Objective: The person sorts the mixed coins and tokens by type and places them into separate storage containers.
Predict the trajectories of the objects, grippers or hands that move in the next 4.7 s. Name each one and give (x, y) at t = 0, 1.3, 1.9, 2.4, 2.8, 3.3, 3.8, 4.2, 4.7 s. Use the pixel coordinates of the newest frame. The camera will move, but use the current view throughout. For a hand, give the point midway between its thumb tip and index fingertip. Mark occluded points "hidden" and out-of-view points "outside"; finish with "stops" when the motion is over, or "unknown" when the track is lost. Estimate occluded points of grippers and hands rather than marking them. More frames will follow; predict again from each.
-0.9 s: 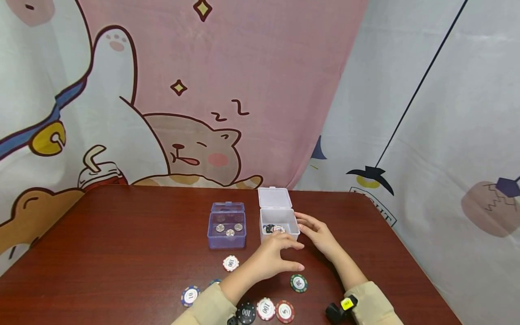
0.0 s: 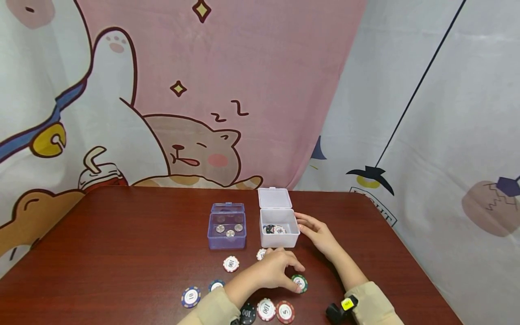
green poker chip: (299, 283) (298, 284) (296, 283) (295, 277) (294, 268) (290, 252) (283, 236) (278, 225) (275, 219)
left hand: (309, 282) (305, 289) (303, 288) (302, 282) (301, 271) (298, 256) (290, 241) (286, 227) (284, 221)

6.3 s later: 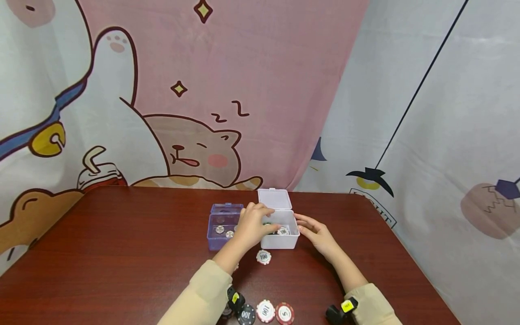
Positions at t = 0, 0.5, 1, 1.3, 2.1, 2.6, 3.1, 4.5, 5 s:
white 100 poker chip: (266, 311) (266, 311) (266, 311) (266, 311) (266, 311) (266, 311) (266, 310) (267, 304) (269, 288)
left hand: (284, 220) (286, 228) (288, 243) (286, 255) (290, 294) (284, 310) (277, 314) (277, 309) (279, 293)

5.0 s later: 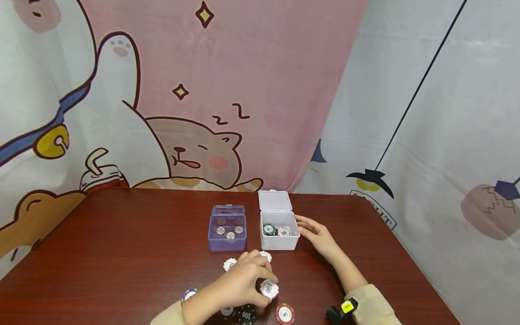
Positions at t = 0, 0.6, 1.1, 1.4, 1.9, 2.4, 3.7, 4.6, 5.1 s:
white 100 poker chip: (269, 289) (271, 268) (270, 247) (271, 235) (272, 226) (271, 224) hidden hidden hidden
left hand: (279, 293) (280, 271) (280, 249) (281, 238) (282, 229) (283, 226) (283, 222) (290, 231) (295, 250)

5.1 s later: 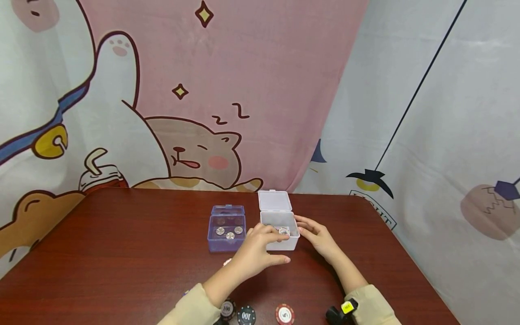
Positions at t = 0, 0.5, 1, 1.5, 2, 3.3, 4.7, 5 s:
red 5 poker chip: (284, 314) (284, 314) (284, 314) (284, 314) (284, 314) (284, 316) (282, 263) (280, 250)
left hand: (296, 250) (300, 272) (303, 297) (298, 309) (295, 315) (292, 320) (292, 267) (290, 253)

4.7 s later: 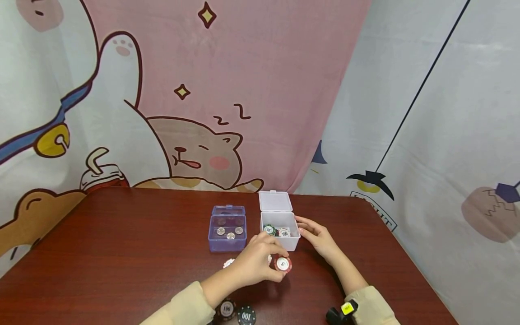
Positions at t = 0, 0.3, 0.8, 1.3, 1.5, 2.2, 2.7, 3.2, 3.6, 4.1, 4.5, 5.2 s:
red 5 poker chip: (283, 264) (280, 251) (275, 229) (274, 223) (273, 223) (270, 225) (268, 232) stops
left hand: (292, 267) (290, 254) (285, 232) (283, 224) (283, 224) (279, 225) (279, 222) (281, 225) (282, 236) (280, 250) (278, 261) (273, 263)

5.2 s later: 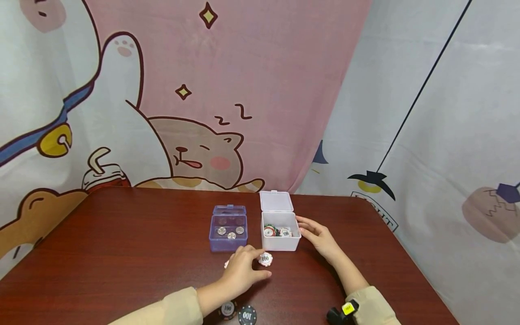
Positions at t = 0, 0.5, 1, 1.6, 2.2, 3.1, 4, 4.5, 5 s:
white 100 poker chip: (265, 259) (265, 259) (265, 259) (267, 260) (268, 262) (271, 250) (272, 230) (274, 221) (274, 221)
left hand: (274, 263) (273, 264) (273, 261) (275, 263) (275, 265) (278, 254) (278, 235) (280, 226) (281, 225)

